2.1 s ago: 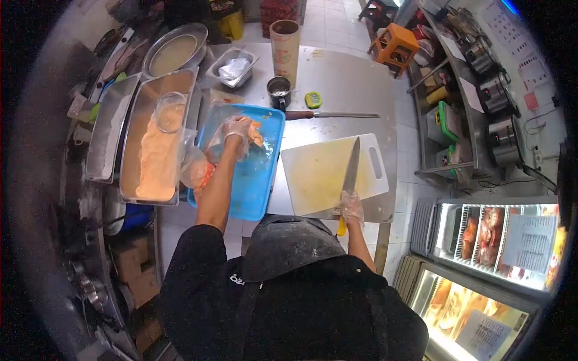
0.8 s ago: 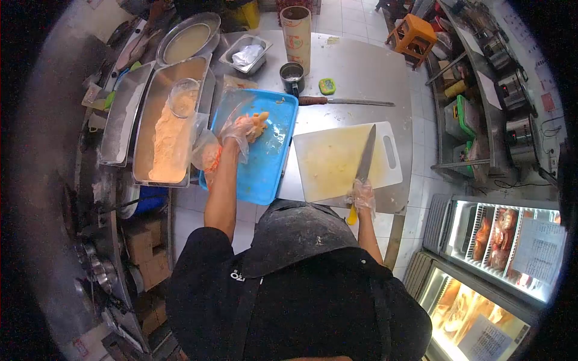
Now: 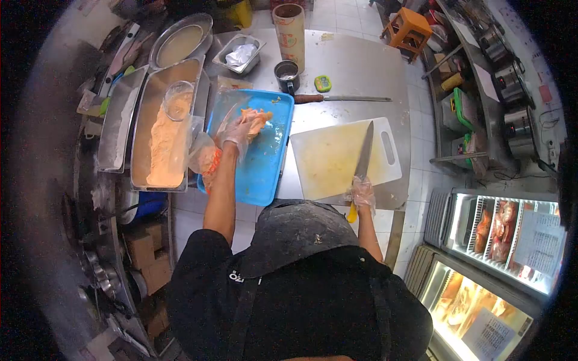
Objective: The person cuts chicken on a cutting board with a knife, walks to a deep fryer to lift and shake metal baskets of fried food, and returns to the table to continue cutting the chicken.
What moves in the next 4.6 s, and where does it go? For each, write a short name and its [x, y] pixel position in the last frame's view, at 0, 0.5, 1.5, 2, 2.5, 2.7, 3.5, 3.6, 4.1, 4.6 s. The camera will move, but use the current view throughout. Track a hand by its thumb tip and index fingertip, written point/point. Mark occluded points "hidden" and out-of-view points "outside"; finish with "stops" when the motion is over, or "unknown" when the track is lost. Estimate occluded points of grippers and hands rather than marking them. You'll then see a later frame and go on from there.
yellow-handled knife: [361, 171] [373, 177] [356, 178] [352, 174] [347, 169] [346, 159] [344, 164] [343, 164] [347, 167] [341, 168]
large raw chicken piece: [254, 119] [337, 159] [344, 158] [342, 158] [341, 159] [341, 160] [337, 160] stops
left hand: [258, 118]/[259, 117] [333, 172]/[336, 167] [350, 163]/[351, 158] [347, 164]/[343, 159] [343, 166]/[341, 161] [342, 165]/[340, 160] [337, 166]/[334, 163] stops
right hand: [357, 178]/[360, 179] [370, 187]/[374, 186] [361, 198]/[364, 198] [354, 192]/[357, 192] [351, 184]/[353, 188] [352, 172]/[354, 175] [350, 181]/[354, 182] [349, 181]/[353, 182] [355, 190]/[358, 189] [345, 186]/[351, 187]

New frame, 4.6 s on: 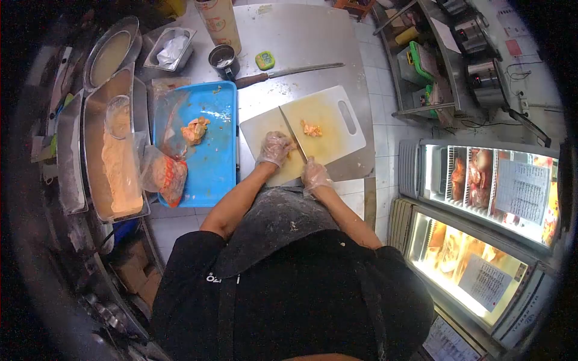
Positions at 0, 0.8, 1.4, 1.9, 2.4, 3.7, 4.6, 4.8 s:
yellow-handled knife: [299, 147] [290, 138] [286, 137] [290, 148] [288, 140] [288, 137] [287, 144] [285, 150]
left hand: [293, 145]/[290, 144] [287, 153]/[285, 144] [285, 150]/[282, 144] [284, 153]/[281, 147] [283, 153]/[282, 147] [282, 152]/[279, 148] stops
right hand: [308, 165]/[314, 164] [298, 157]/[302, 156] [299, 157]/[304, 156] [302, 168]/[307, 168] [300, 155]/[306, 155] [297, 153]/[303, 148] [299, 164]/[303, 159] [295, 167]/[299, 162]

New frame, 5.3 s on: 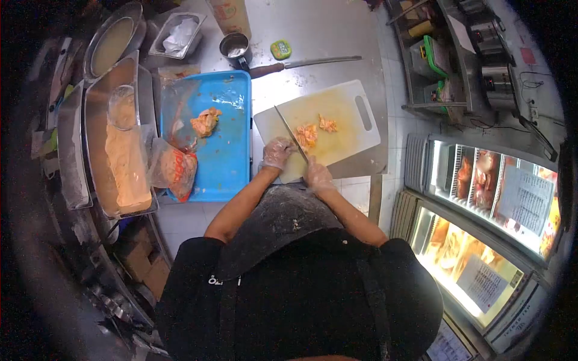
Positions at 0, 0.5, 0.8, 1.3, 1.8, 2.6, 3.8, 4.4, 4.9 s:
yellow-handled knife: [299, 147] [333, 143] [346, 154] [326, 144] [314, 138] [311, 137] [315, 143] [334, 143] [330, 154]
large raw chicken piece: [305, 136] [303, 136] [316, 127] [310, 136] [305, 139] [311, 135] [306, 126] [292, 135] [297, 148]
left hand: [296, 149]/[293, 146] [306, 148]/[293, 144] [322, 134]/[302, 124] [312, 144]/[302, 128] [311, 144]/[305, 132] [311, 139]/[308, 132] [312, 132]/[307, 116] [286, 126]/[293, 118] [300, 134]/[304, 139]
right hand: [309, 164]/[311, 159] [332, 155]/[337, 156] [345, 164]/[349, 166] [332, 162]/[337, 159] [323, 160]/[326, 158] [322, 160]/[326, 155] [319, 157]/[323, 150] [335, 154]/[339, 151] [333, 163]/[337, 162]

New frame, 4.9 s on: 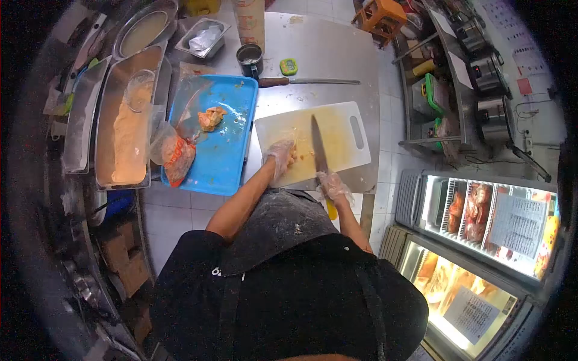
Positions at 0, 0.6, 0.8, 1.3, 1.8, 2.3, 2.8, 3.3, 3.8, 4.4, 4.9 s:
yellow-handled knife: [322, 166] [299, 149] [300, 145] [302, 142] [303, 149] [303, 151] [306, 152] [311, 151] [313, 154] [320, 145] [319, 145]
large raw chicken piece: [290, 153] [283, 152] [269, 148] hidden hidden hidden hidden hidden hidden hidden hidden
plastic bag with orange print: [174, 153] [174, 153] [174, 153] [172, 154] [175, 157] [173, 160] [172, 155] [164, 147] [168, 137] [173, 145] [171, 146]
left hand: [295, 141]/[298, 146] [280, 134]/[290, 141] [266, 133]/[278, 135] [159, 119]/[158, 119] [184, 141]/[176, 142] [182, 140]/[174, 144] [168, 141]/[166, 141] [193, 125]/[187, 122] [207, 126]/[203, 126] [150, 117]/[146, 120] [153, 113]/[148, 116]
right hand: [323, 174]/[327, 175] [309, 168]/[312, 166] [302, 161]/[309, 162] [305, 153]/[311, 153] [306, 158]/[311, 158] [307, 159]/[311, 161] [308, 163]/[310, 163] [313, 162]/[314, 160] [315, 171]/[319, 165] [320, 163]/[323, 157] [320, 156]/[325, 156]

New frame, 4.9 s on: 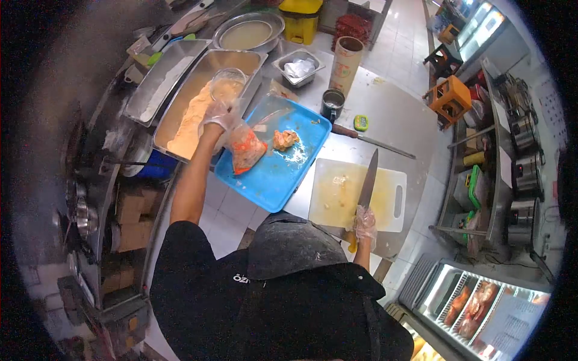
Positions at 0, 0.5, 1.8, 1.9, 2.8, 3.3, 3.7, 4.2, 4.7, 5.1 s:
raw chicken clump: [285, 140] [286, 138] [288, 148] [290, 147] [282, 149] [277, 149] stops
small raw chicken piece: hidden hidden hidden hidden [297, 152] [300, 152] [338, 150] [350, 193] [357, 188] [355, 191]
left hand: [239, 109]/[232, 109] [296, 140]/[292, 137] [293, 127]/[285, 114] [292, 134]/[282, 121] [287, 147]/[277, 144] [300, 152]/[299, 149] [345, 155]/[336, 158] [350, 201]/[352, 196] [358, 190]/[356, 186] [355, 193]/[355, 185]
right hand: [361, 209]/[365, 212] [359, 216]/[362, 219] [359, 218]/[361, 222] [360, 221]/[360, 225] [361, 217]/[362, 222] [361, 218]/[361, 225] [356, 226]/[365, 220] [355, 222]/[355, 223] [363, 214]/[364, 211] [362, 217]/[366, 216]

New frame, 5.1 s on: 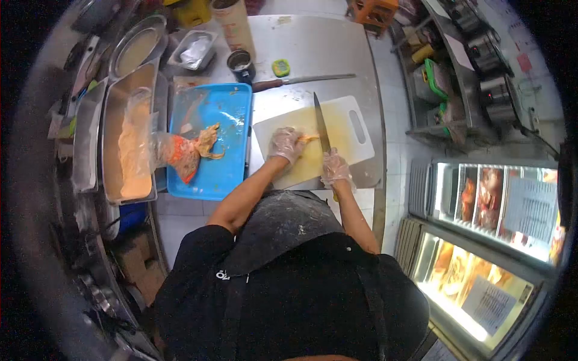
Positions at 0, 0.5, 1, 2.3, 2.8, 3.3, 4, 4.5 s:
yellow-handled knife: [325, 143] [317, 142] [308, 136] [307, 141] [291, 198] hidden hidden hidden
small raw chicken piece: [304, 140] [307, 138] [309, 139] [292, 146] [292, 146] hidden hidden hidden
left hand: [305, 141]/[302, 134] [309, 141]/[306, 137] [305, 144]/[302, 139] [272, 155]/[266, 148] [259, 289]/[258, 284] [310, 328]/[307, 324] [279, 358]/[277, 356] outside
right hand: [326, 160]/[330, 158] [325, 162]/[328, 160] [315, 152]/[318, 154] [324, 160]/[326, 152] [241, 255]/[236, 252] [254, 291]/[253, 286] [219, 353]/[218, 350] outside

